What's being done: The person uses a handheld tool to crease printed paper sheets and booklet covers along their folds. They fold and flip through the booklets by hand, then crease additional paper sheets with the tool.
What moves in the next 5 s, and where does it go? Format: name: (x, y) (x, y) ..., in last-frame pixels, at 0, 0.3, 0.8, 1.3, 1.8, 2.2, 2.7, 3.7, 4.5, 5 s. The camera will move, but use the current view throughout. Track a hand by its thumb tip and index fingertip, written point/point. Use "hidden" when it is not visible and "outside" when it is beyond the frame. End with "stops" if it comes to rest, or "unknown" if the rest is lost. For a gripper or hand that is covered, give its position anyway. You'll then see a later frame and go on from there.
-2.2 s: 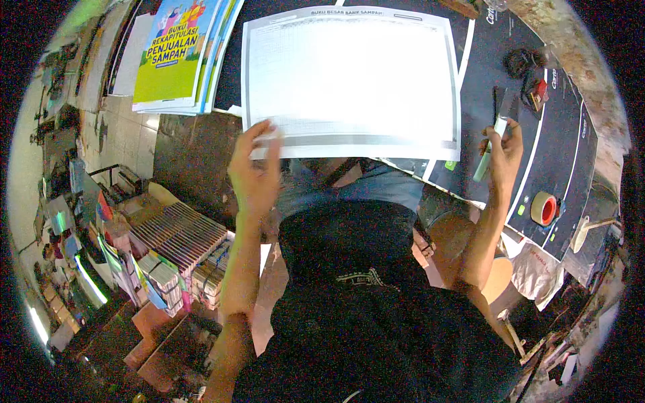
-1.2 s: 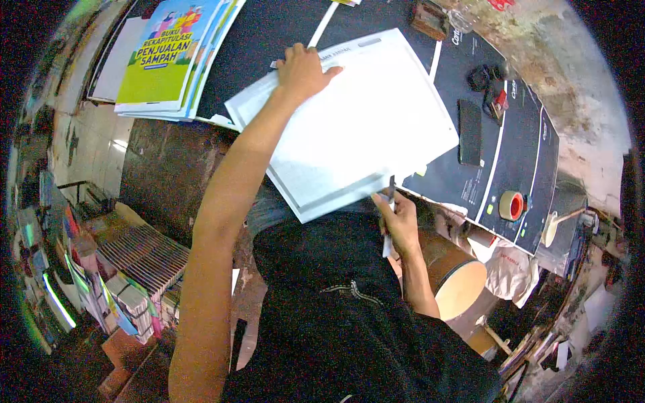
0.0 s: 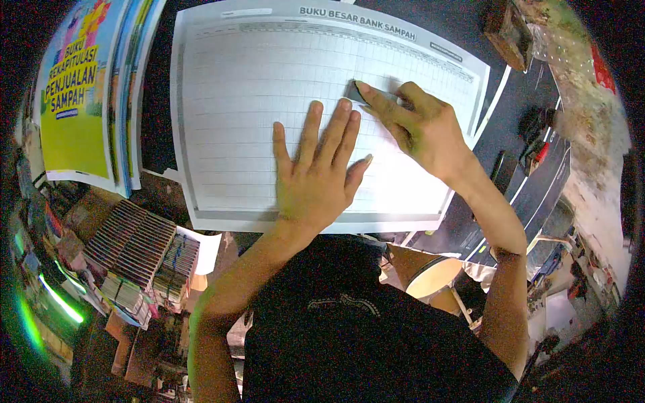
flat metal blade tool with white handle: (388, 104) (389, 104) (386, 103) (381, 103) (384, 106) (386, 106) (390, 96) (393, 99) (417, 78) (409, 81)
left hand: (365, 161)/(353, 114) (365, 163)/(356, 117) (366, 162)/(357, 116) (366, 163)/(357, 117) (367, 163)/(358, 117) (367, 163)/(359, 117) (366, 163)/(359, 117) (366, 163)/(359, 117) (368, 164)/(349, 115) (394, 175)/(388, 130)
right hand: (383, 121)/(358, 85) (386, 123)/(362, 85) (385, 123)/(361, 83) (380, 118)/(355, 88) (379, 119)/(358, 83) (382, 118)/(357, 85) (380, 112)/(364, 75) (389, 110)/(375, 79) (402, 70)/(391, 51) (433, 106)/(423, 86)

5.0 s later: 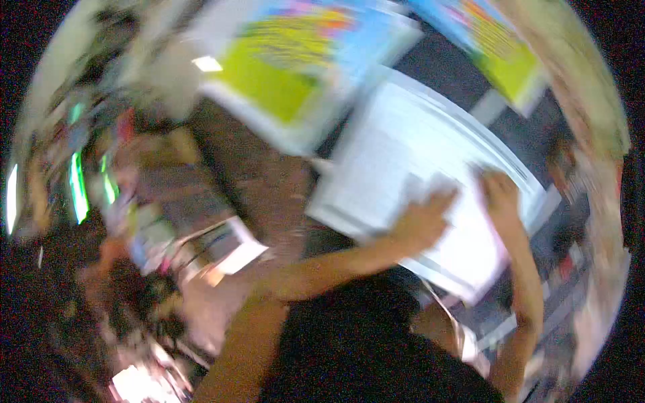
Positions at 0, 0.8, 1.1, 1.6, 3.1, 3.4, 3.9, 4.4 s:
flat metal blade tool with white handle: (473, 168) (464, 169) (468, 164) (480, 172) (481, 181) (480, 180) (479, 164) (479, 166)
left hand: (447, 230)/(451, 198) (433, 214)/(438, 181) (433, 215)/(438, 181) (444, 178)/(444, 135) stops
right hand: (484, 188)/(481, 173) (456, 173)/(448, 155) (464, 162)/(459, 148) (464, 166)/(460, 158) (449, 153)/(460, 163) (447, 155)/(456, 164) (445, 153)/(456, 156) (445, 155)/(457, 158)

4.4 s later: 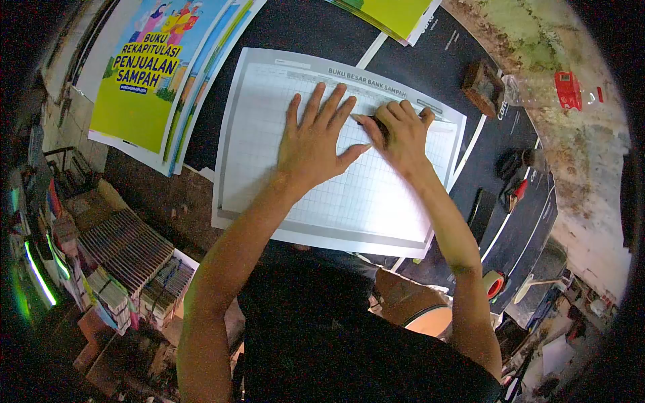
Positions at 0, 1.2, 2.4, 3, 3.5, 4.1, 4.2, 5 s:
flat metal blade tool with white handle: (403, 124) (400, 124) (402, 124) (404, 129) (396, 127) (388, 142) (388, 141) (406, 174)
right hand: (359, 122)/(376, 122) (359, 121)/(376, 125) (361, 119)/(377, 123) (362, 126)/(378, 132) (383, 128)/(384, 121) (372, 148)/(364, 137) (372, 150)/(365, 140) (389, 167)/(382, 163)

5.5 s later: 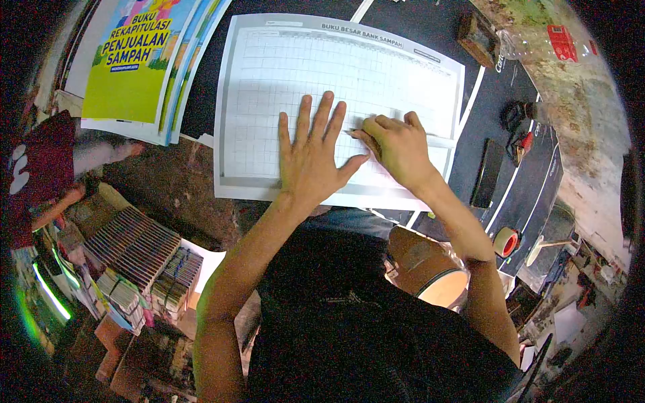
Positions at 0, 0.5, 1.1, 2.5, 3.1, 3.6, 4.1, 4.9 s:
flat metal blade tool with white handle: (401, 139) (393, 128) (398, 132) (397, 151) (391, 142) stops

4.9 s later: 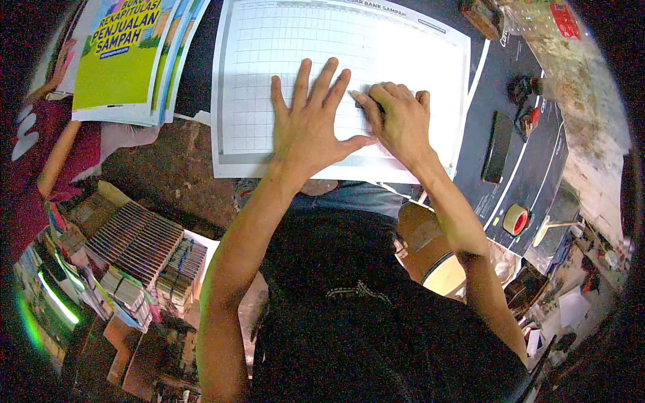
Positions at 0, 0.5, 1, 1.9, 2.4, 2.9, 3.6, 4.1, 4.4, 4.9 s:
flat metal blade tool with white handle: (397, 109) (398, 110) (397, 113) (453, 167) (426, 125) (404, 125) (400, 116) stops
right hand: (358, 101)/(367, 97) (359, 103)/(367, 100) (358, 106)/(366, 100) (422, 138)/(428, 144) (405, 116)/(393, 87) (388, 134)/(366, 110) (388, 128)/(369, 102) (391, 126)/(367, 106) stops

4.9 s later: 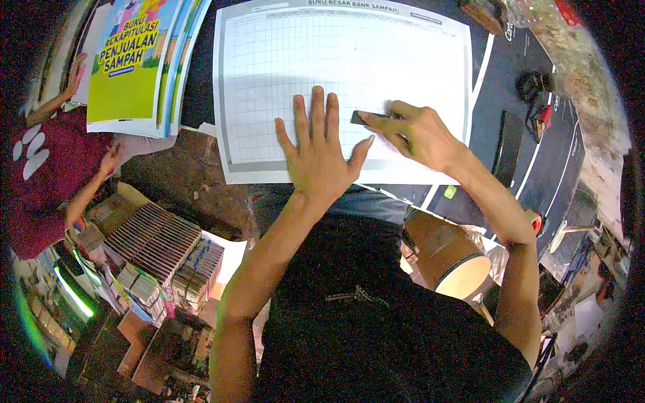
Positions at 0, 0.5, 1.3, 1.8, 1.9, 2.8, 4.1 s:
flat metal blade tool with white handle: (393, 122) (396, 113) (396, 112) (466, 49) (495, 29) (405, 43) (497, 159)
left hand: (366, 140)/(330, 98) (366, 142)/(330, 96) (366, 141)/(329, 96) (367, 142)/(329, 97) (367, 142)/(328, 97) (369, 144)/(326, 97) (313, 192)/(338, 164)
right hand: (383, 134)/(361, 115) (384, 124)/(363, 100) (377, 118)/(364, 103) (443, 27)/(446, 29) (472, 10)/(474, 16) (381, 36)/(380, 29) (527, 208)/(527, 199)

